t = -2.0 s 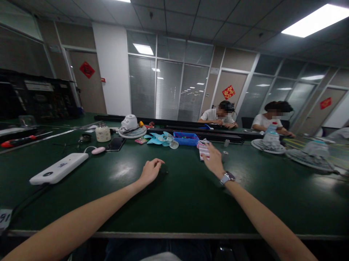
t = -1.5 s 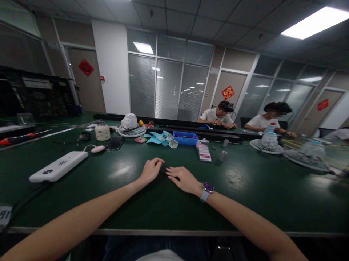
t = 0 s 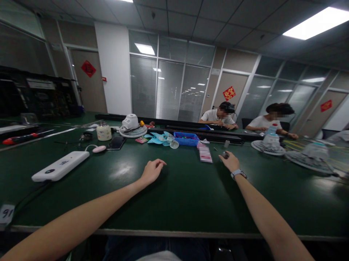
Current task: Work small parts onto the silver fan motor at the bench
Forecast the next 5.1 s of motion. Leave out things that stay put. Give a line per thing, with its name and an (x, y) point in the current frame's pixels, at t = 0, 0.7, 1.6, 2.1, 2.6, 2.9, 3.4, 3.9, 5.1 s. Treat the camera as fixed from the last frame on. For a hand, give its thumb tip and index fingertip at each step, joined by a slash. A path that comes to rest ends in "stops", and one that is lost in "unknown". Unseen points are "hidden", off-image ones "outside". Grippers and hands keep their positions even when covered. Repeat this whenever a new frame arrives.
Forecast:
silver cylindrical fan motor: (225, 156) (177, 168) (174, 172) (225, 152) (223, 156) stops
left hand: (162, 163)/(165, 165) (171, 165)/(172, 159) unknown
right hand: (221, 155)/(226, 151) (174, 173)/(174, 161) (171, 178)/(174, 170) (220, 151)/(225, 149) (221, 154)/(228, 150) (188, 161)/(185, 155) (168, 178)/(163, 173) (222, 151)/(223, 146) (222, 155)/(221, 151)

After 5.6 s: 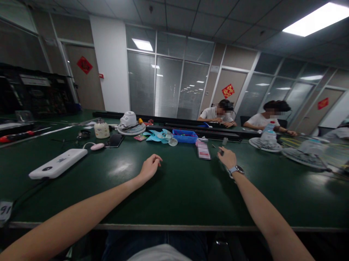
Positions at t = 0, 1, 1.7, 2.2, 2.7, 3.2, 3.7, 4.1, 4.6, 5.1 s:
silver cylindrical fan motor: (221, 154) (223, 151) (173, 169) (173, 170) (173, 169) (174, 168) (228, 151) (226, 154) stops
tiny dark motor part: hidden hidden hidden hidden (175, 162) (170, 166) (170, 171) (167, 170) stops
left hand: (158, 160)/(161, 161) (158, 160)/(161, 161) (172, 164)/(172, 159) (175, 163)/(175, 162) (174, 160)/(174, 160) (168, 166)/(168, 166) (170, 170)/(169, 168) (164, 159)/(166, 160) (160, 159)/(165, 160) (160, 158)/(165, 160)
right hand: (220, 153)/(219, 148) (219, 150)/(222, 148) (172, 173)/(173, 160) (172, 174)/(174, 158) (171, 176)/(173, 160) (174, 172)/(177, 156) (225, 151)/(232, 146) (223, 153)/(229, 146) (167, 178)/(160, 173) (197, 151)/(192, 148)

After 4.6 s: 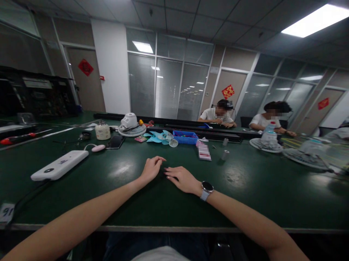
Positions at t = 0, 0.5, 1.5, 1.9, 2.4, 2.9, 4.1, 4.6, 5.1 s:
silver cylindrical fan motor: (225, 155) (225, 155) (225, 155) (225, 155) (217, 152) (175, 170) (212, 148) (225, 152) (223, 154)
left hand: (161, 160)/(165, 161) (161, 160)/(165, 161) (162, 160)/(165, 162) (162, 161)/(166, 162) (163, 161)/(166, 163) (174, 166)/(174, 163) (168, 163)/(166, 165) (161, 160)/(160, 164) (158, 160)/(158, 163)
right hand: (168, 179)/(161, 174) (198, 153)/(193, 149) (228, 149)/(225, 147) (227, 150)/(226, 148) (213, 152)/(215, 148) (174, 175)/(174, 157) (208, 150)/(213, 141) (222, 154)/(227, 148) (171, 177)/(166, 168)

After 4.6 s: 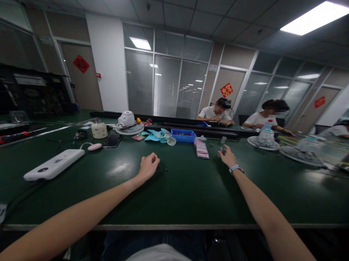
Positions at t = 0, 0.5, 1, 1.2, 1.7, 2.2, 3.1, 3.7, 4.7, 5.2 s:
silver cylindrical fan motor: (223, 150) (221, 152) (221, 152) (221, 152) (221, 152) (221, 152) (211, 148) (171, 169) stops
left hand: (158, 159)/(157, 162) (156, 158)/(156, 161) (158, 158)/(157, 162) (159, 159)/(157, 162) (158, 158)/(160, 159) (158, 159)/(161, 159) (158, 159)/(162, 160) (171, 164)/(172, 162) (156, 154)/(157, 149) unknown
right hand: (220, 152)/(225, 146) (169, 176)/(163, 166) (176, 166)/(171, 164) (210, 145)/(208, 143) (224, 147)/(224, 145) (224, 147)/(222, 146) (207, 150)/(211, 147) (169, 175)/(170, 166) stops

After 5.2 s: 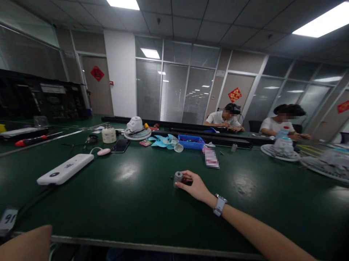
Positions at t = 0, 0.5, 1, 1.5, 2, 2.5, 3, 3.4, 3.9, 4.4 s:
silver cylindrical fan motor: (178, 179) (178, 179) (178, 179) (226, 156) (229, 159) (233, 162) stops

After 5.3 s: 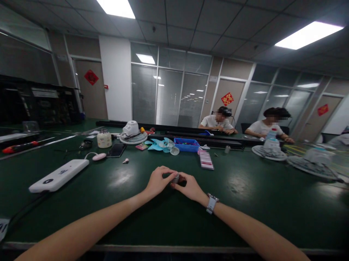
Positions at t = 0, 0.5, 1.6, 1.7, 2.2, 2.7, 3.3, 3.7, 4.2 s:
silver cylindrical fan motor: (176, 179) (175, 181) (228, 163) (228, 163) (228, 163) (228, 163) (228, 163) (217, 160) (175, 181)
tiny dark motor part: hidden (169, 183) (168, 182) (168, 182) (168, 180) (228, 153) hidden hidden hidden
left hand: (177, 174)/(177, 174) (168, 181)/(168, 180) (162, 174)/(165, 173) (161, 173)/(163, 172) (162, 174)/(164, 173) (162, 175)/(164, 174) (163, 177)/(164, 175) (166, 175)/(165, 173) (175, 175)/(175, 175)
right hand: (172, 186)/(172, 178) (172, 187)/(172, 178) (195, 165)/(197, 156) (174, 178)/(173, 167) (168, 182)/(166, 180) (230, 154)/(229, 152) (226, 158)/(228, 157) (210, 158)/(211, 160) (168, 188)/(169, 182)

